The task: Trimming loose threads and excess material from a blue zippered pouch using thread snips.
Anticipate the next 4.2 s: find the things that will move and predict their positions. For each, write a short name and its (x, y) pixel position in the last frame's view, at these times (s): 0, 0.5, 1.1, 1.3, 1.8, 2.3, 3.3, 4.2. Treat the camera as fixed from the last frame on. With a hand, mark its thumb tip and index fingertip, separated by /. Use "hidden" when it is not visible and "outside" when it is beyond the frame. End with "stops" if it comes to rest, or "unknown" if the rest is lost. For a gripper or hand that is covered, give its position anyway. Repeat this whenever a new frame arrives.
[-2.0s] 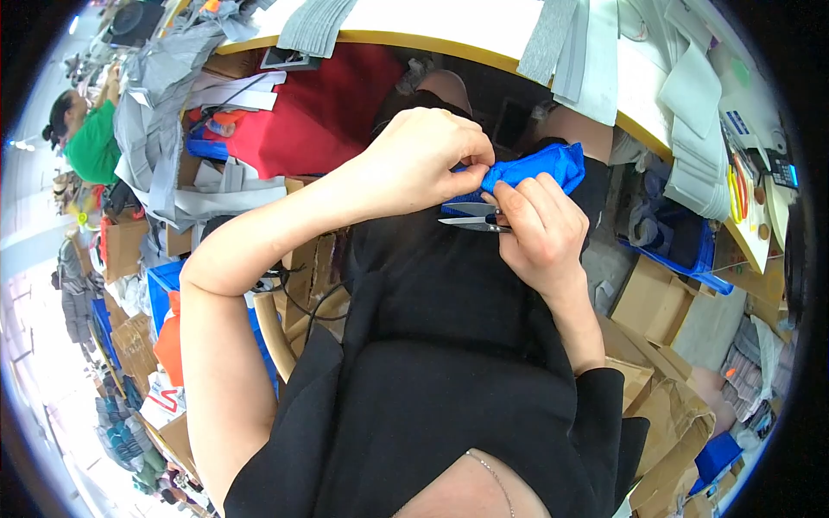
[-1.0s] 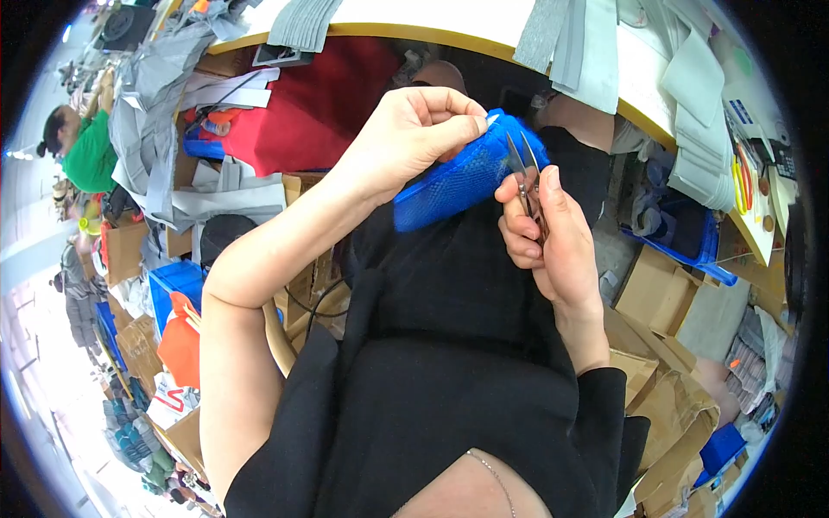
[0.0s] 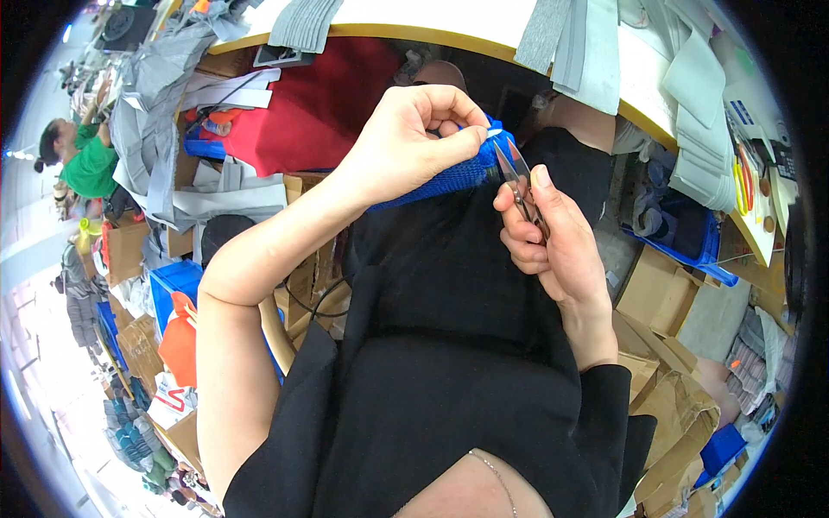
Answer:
blue zippered mesh pouch: (466, 171) (493, 152) (455, 191) (463, 181) (471, 170) (454, 181) (479, 177) (448, 197)
metal thread snips: (521, 188) (522, 188) (520, 182) (522, 186) (518, 185) (510, 193) (540, 150) (529, 147)
left hand: (482, 140)/(482, 133) (484, 141)/(483, 134) (491, 151)/(490, 153) (482, 147)/(483, 144) (477, 153)/(480, 147) (477, 151)/(479, 146) (479, 157)/(485, 155) (482, 168)/(481, 154)
right hand: (543, 164)/(502, 205) (543, 163)/(503, 204) (537, 164)/(509, 203) (538, 170)/(511, 208) (533, 166)/(510, 209) (524, 175)/(504, 218) (515, 157)/(530, 155) (498, 153)/(506, 153)

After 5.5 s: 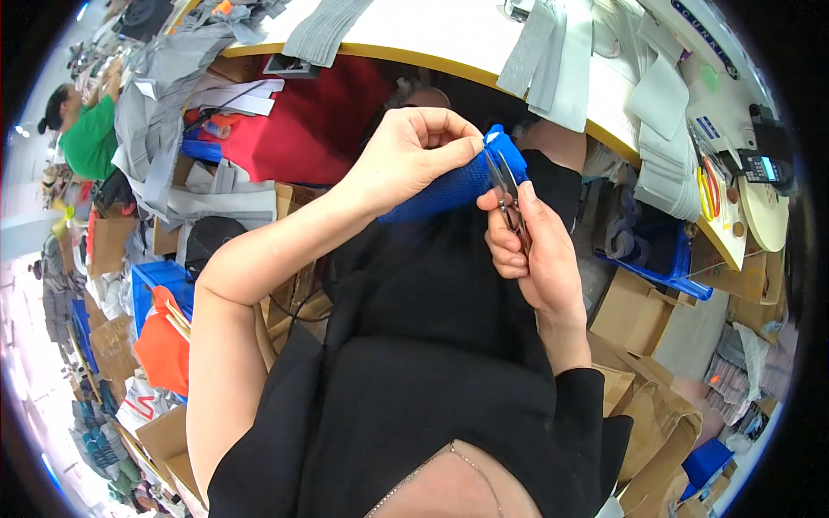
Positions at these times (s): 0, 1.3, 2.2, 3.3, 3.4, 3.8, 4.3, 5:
blue zippered mesh pouch: (460, 184) (458, 185) (450, 188) (430, 206) (433, 204) (450, 229) (405, 240) (445, 248)
metal thread snips: (506, 198) (510, 198) (507, 195) (538, 121) (538, 122) (555, 191) (535, 239) (558, 179)
left hand: (478, 146)/(480, 146) (474, 149)/(475, 145) (484, 161)/(486, 166) (458, 157)/(454, 129) (453, 150)/(445, 120) (454, 172)/(454, 146) (392, 214)/(390, 168) (454, 198)/(463, 200)
right hand: (531, 182)/(484, 205) (532, 180)/(488, 204) (521, 179)/(497, 209) (518, 145)/(517, 144) (507, 143)/(511, 149) (514, 187)/(530, 194) (473, 217)/(488, 218) (530, 198)/(530, 207)

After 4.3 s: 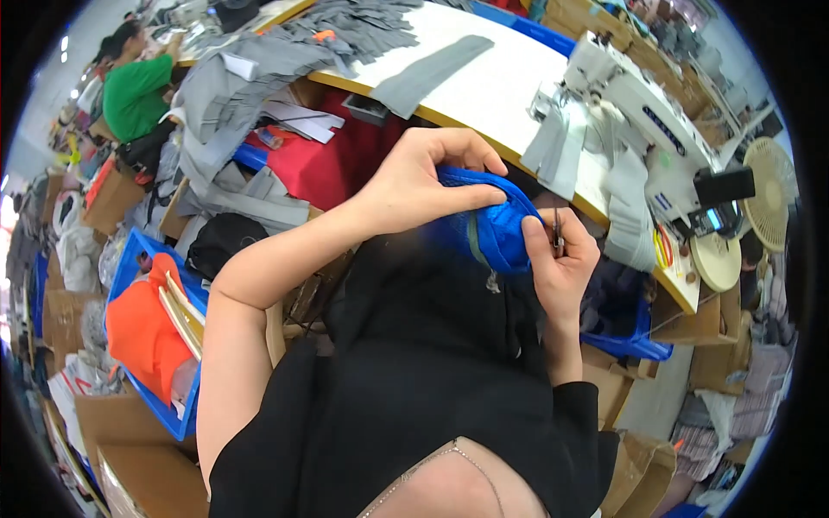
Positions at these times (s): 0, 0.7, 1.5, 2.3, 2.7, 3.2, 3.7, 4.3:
blue zippered mesh pouch: (484, 227) (495, 248) (479, 244) (484, 247) (465, 245) (465, 248) (467, 250) (469, 243)
metal thread snips: (558, 236) (565, 216) (524, 223) (531, 247) (529, 237) (527, 246) (525, 247) (519, 243)
left hand: (493, 200)/(496, 176) (514, 209)/(512, 217) (507, 213)/(507, 215) (496, 229)/(493, 221) (498, 218)/(497, 224) (494, 224)/(493, 232) (495, 229)/(494, 235) (501, 218)/(501, 226)
right hand: (525, 220)/(530, 225) (548, 226)/(546, 233) (516, 227)/(523, 213) (505, 239)/(510, 236) (504, 240)/(509, 238) (519, 254)/(536, 233) (516, 258)/(533, 234) (512, 249)/(522, 241)

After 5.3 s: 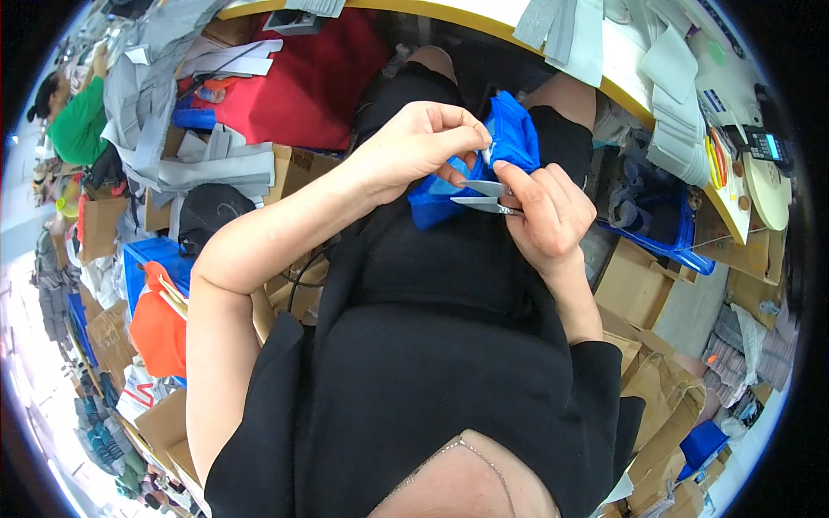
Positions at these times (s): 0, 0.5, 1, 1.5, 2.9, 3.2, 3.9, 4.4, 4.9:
blue zippered mesh pouch: (490, 162) (483, 150) (492, 137) (451, 145) (502, 182) (505, 175) (464, 152) (457, 148) (458, 148)
metal thread snips: (492, 198) (506, 194) (500, 191) (491, 196) (531, 116) (542, 112) (576, 123) (525, 117) (527, 116)
left hand: (492, 136)/(488, 151) (495, 121)/(488, 136) (478, 114)/(475, 129) (452, 94)/(457, 116) (493, 164)/(486, 135) (490, 176)/(491, 147) (484, 120)/(491, 103) stops
right hand: (514, 185)/(504, 163) (513, 182)/(506, 156) (511, 182)/(505, 161) (501, 168)/(507, 151) (520, 141)/(509, 131) (514, 132)/(508, 128) (532, 121)/(554, 131) (512, 134)/(538, 94) (513, 132)/(538, 95)

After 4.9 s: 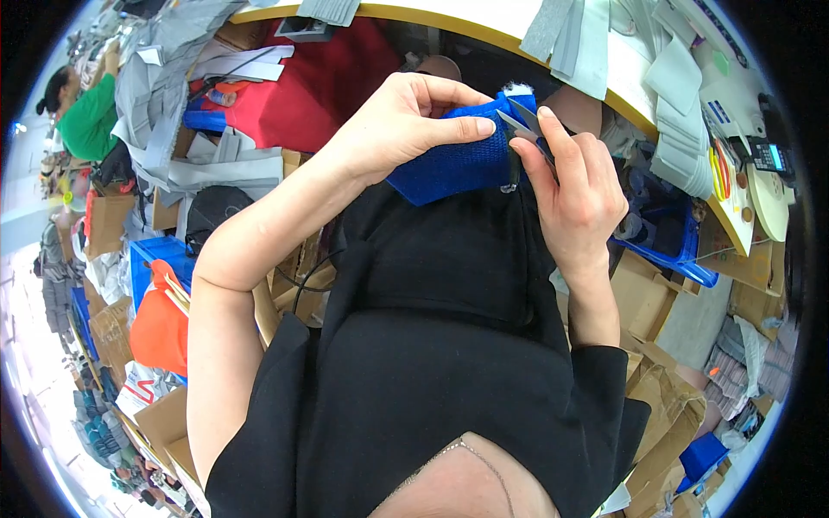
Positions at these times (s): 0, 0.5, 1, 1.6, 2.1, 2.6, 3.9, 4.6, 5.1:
blue zippered mesh pouch: (464, 161) (455, 171) (451, 174) (449, 180) (448, 164) (446, 165) (470, 191) (472, 188) (465, 193)
metal thread snips: (531, 131) (525, 127) (519, 125) (516, 137) (517, 135) (519, 132) (520, 145) (523, 141) (513, 146)
left hand: (490, 131)/(493, 112) (490, 128)/(503, 119) (488, 131)/(501, 120) (486, 140)/(498, 129) (483, 141)/(491, 123) (484, 138)/(492, 120) (486, 130)/(480, 122) (491, 134)/(485, 125) (481, 127)/(472, 118)
right hand: (517, 146)/(542, 110) (515, 147)/(536, 114) (517, 145)/(534, 110) (517, 151)/(521, 136) (516, 152)/(531, 127) (515, 152)/(533, 126) (500, 149)/(509, 151) (507, 147)/(516, 140) (494, 152)/(500, 150)

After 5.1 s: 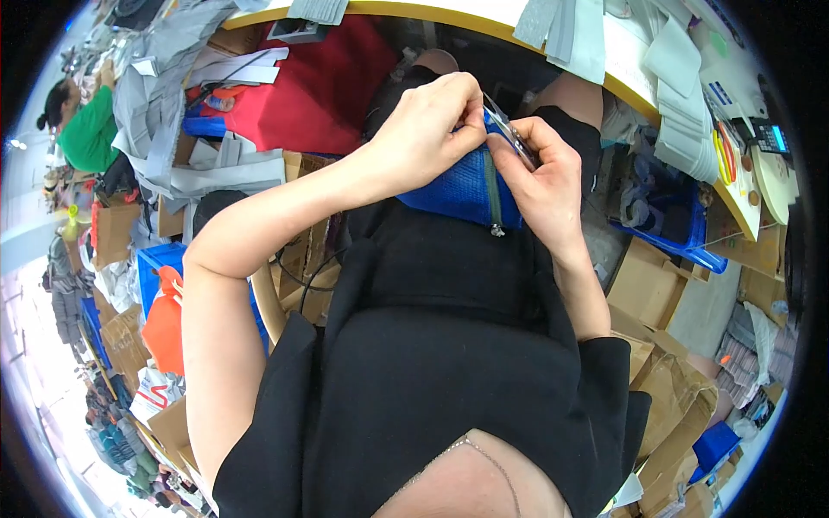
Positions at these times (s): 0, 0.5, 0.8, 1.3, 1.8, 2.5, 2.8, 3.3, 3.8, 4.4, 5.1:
blue zippered mesh pouch: (466, 186) (447, 170) (439, 176) (449, 144) (453, 131) (421, 101) (450, 110) (492, 176) (439, 139) (478, 117) (452, 151)
metal thread snips: (513, 136) (530, 127) (485, 163) (532, 179) (509, 166) (547, 169) (560, 166) (498, 223) (533, 133) (571, 95) (520, 142)
left hand: (479, 119)/(470, 109) (480, 140)/(478, 129) (484, 138)/(483, 126) (467, 108)/(468, 106) (448, 83)/(451, 89) (352, 33)/(381, 26) (368, 53)/(391, 55) (462, 178)/(490, 148) (462, 192)/(467, 141) (473, 96)/(477, 73) (483, 130)/(481, 98)
right hand: (494, 143)/(500, 141) (497, 136)/(514, 137) (505, 157)/(507, 133) (512, 162)/(513, 128) (516, 157)/(520, 139) (524, 150)/(541, 116) (572, 147)/(583, 144) (529, 174)/(532, 186) (505, 157)/(508, 117) (524, 114)/(517, 107) (519, 123)/(521, 98)

